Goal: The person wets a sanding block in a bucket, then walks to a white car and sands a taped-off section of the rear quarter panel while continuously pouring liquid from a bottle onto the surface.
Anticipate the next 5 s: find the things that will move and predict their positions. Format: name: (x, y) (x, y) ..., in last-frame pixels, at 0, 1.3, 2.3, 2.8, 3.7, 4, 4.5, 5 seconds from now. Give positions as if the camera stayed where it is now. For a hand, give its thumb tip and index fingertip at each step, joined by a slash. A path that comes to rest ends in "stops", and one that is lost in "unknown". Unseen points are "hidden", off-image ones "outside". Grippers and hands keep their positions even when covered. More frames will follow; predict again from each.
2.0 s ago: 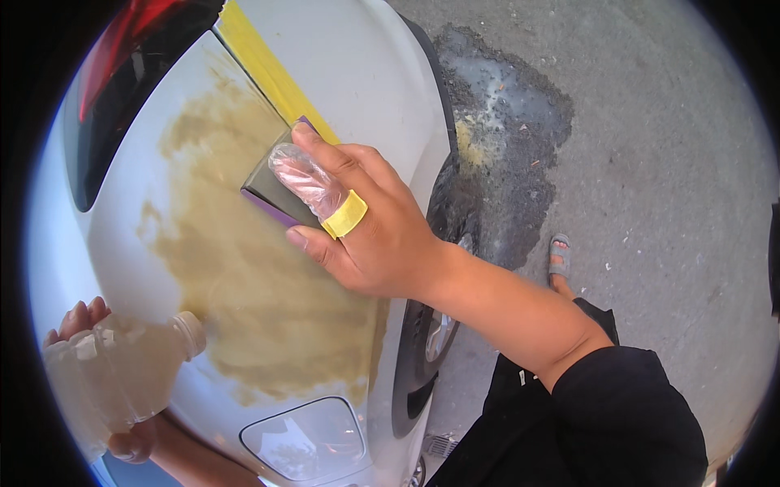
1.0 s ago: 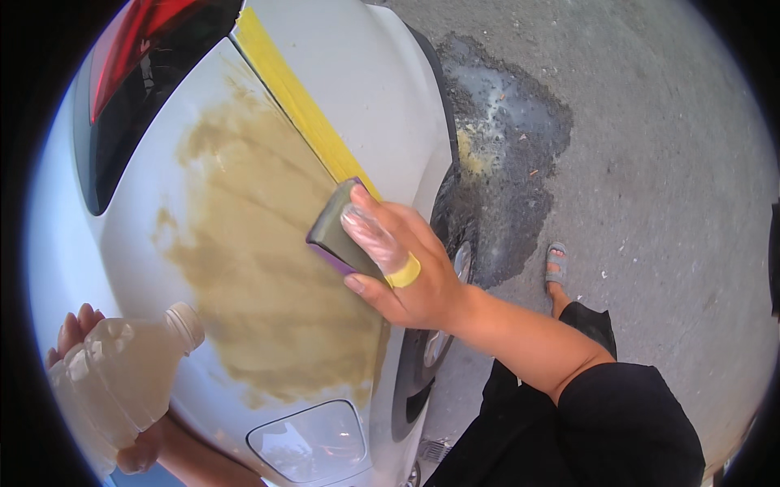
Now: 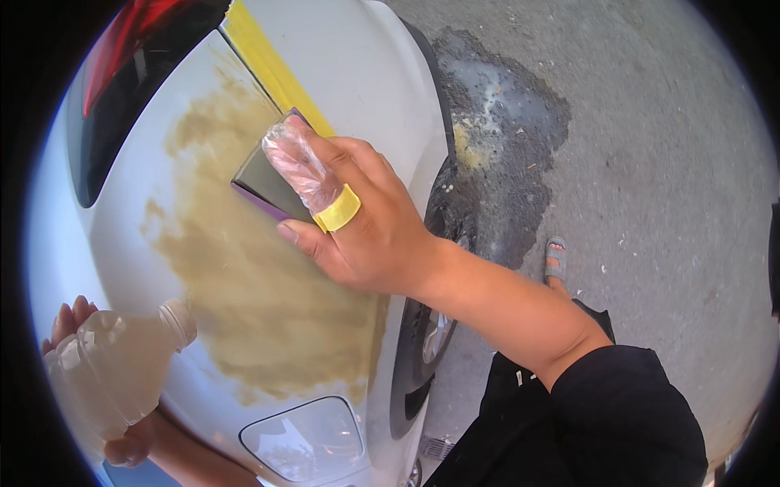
gray sanding block with purple sandpaper: (288, 181) (383, 255) (391, 265) (375, 243) (366, 240) (369, 243) (386, 302) (382, 270)
translucent plastic bottle: (113, 370) hidden hidden hidden hidden hidden hidden (163, 408)
left hand: (108, 462)/(52, 318) (88, 435)/(58, 291) (91, 413)/(72, 295) (88, 413)/(71, 295) unknown
right hand: (298, 237)/(293, 159) (384, 297)/(385, 245) (386, 302)/(387, 251) (376, 287)/(380, 228) (367, 282)/(370, 218) (366, 282)/(365, 220) (381, 337)/(389, 294) (371, 297)/(379, 252)

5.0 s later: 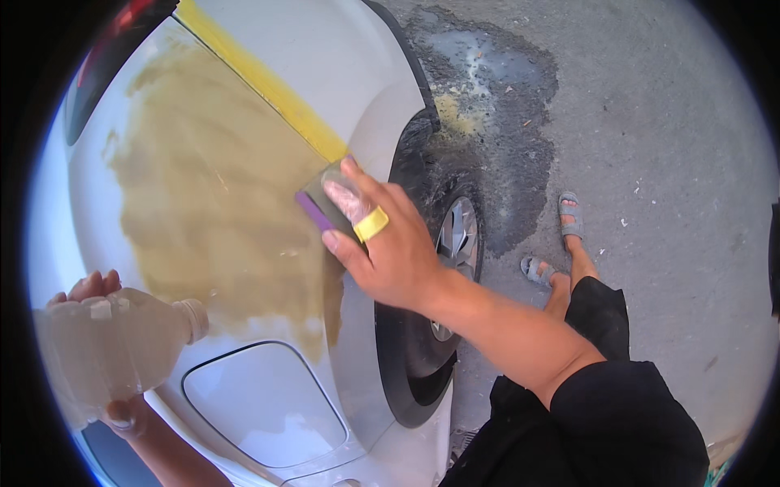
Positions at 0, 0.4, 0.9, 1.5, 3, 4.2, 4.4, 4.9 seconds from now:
gray sanding block with purple sandpaper: (339, 208) (341, 201) (342, 310) (339, 208) (343, 325) (337, 302) (369, 266) (353, 345)
translucent plastic bottle: (112, 349) (123, 336) (126, 336) (134, 334) (145, 323) (143, 325) (144, 328) (124, 291)
left hand: (124, 420)/(71, 281) (109, 412)/(80, 280) (112, 401)/(87, 274) (114, 401)/(88, 271) (133, 390)/(92, 253) (114, 387)/(95, 262) (115, 389)/(93, 270) (90, 338)/(81, 239)
right hand: (333, 241)/(332, 188) (333, 232)/(335, 181) (340, 340)/(328, 300) (337, 239)/(335, 190) (352, 345)/(330, 340) (342, 332)/(329, 292) (354, 278)/(371, 217) (352, 367)/(344, 340)

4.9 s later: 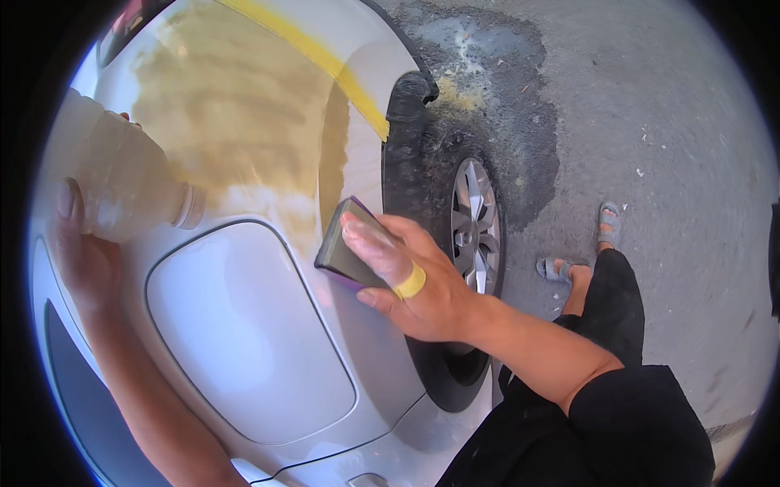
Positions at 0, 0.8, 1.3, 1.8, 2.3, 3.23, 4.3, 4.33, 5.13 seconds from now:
gray sanding block with purple sandpaper: (360, 250) (354, 192) (350, 302) (352, 201) (351, 201) (359, 249) (375, 183) (373, 165) (360, 143)
translucent plastic bottle: (116, 173) (119, 170) (115, 187) (126, 163) (117, 178) (121, 184) (118, 198) (117, 198) (113, 208)
left hand: (67, 185)/(92, 127) (72, 187)/(105, 114) (69, 204)/(100, 129) (80, 185)/(107, 111) (71, 196)/(99, 120) (79, 212)/(99, 127) (69, 231)/(99, 140) (69, 230)/(99, 139) (81, 244)/(95, 152)
right hand: (362, 290)/(347, 231) (359, 248)/(347, 181) (353, 348)/(340, 288) (344, 247)/(348, 173) (344, 246)/(348, 164) (352, 284)/(355, 206) (376, 222)/(360, 170) (375, 219)/(360, 166) (374, 190)/(356, 131)

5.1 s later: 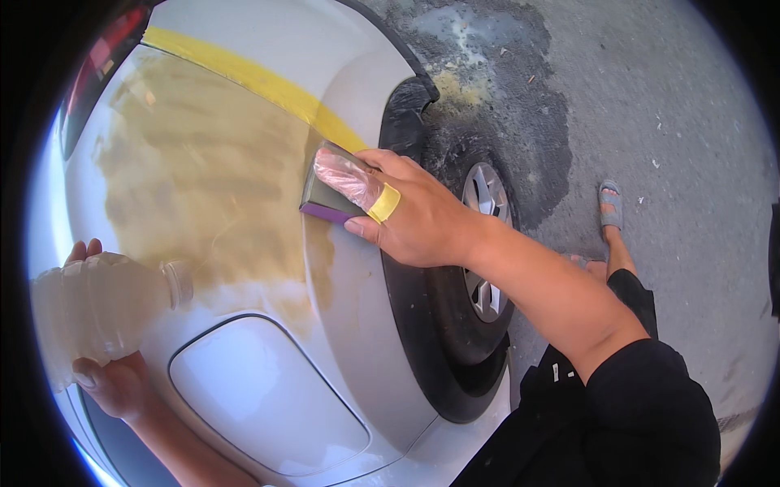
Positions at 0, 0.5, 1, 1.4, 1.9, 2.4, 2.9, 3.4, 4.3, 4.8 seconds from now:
gray sanding block with purple sandpaper: (342, 190) (369, 256) (341, 199) (331, 185) (349, 287) (349, 182) (381, 209) (351, 173) (345, 172) (360, 183)
translucent plastic bottle: (104, 312) (113, 323) (109, 324) (111, 322) (112, 326) (109, 324) (110, 345) (121, 371) (121, 379) (120, 381)
left hand: (88, 370)/(73, 250) (86, 389)/(68, 277) (82, 395)/(62, 281) (88, 391)/(64, 282) (88, 390)/(65, 283) (85, 388)/(65, 279) (75, 396)/(68, 296) unknown
right hand: (365, 238)/(334, 181) (378, 282)/(346, 244) (354, 254)/(333, 208) (344, 243)/(323, 181) (353, 314)/(331, 260) (365, 234)/(344, 184) (388, 243)/(361, 197) (379, 229)/(348, 174) (371, 220)/(338, 162) (369, 212)/(351, 185)

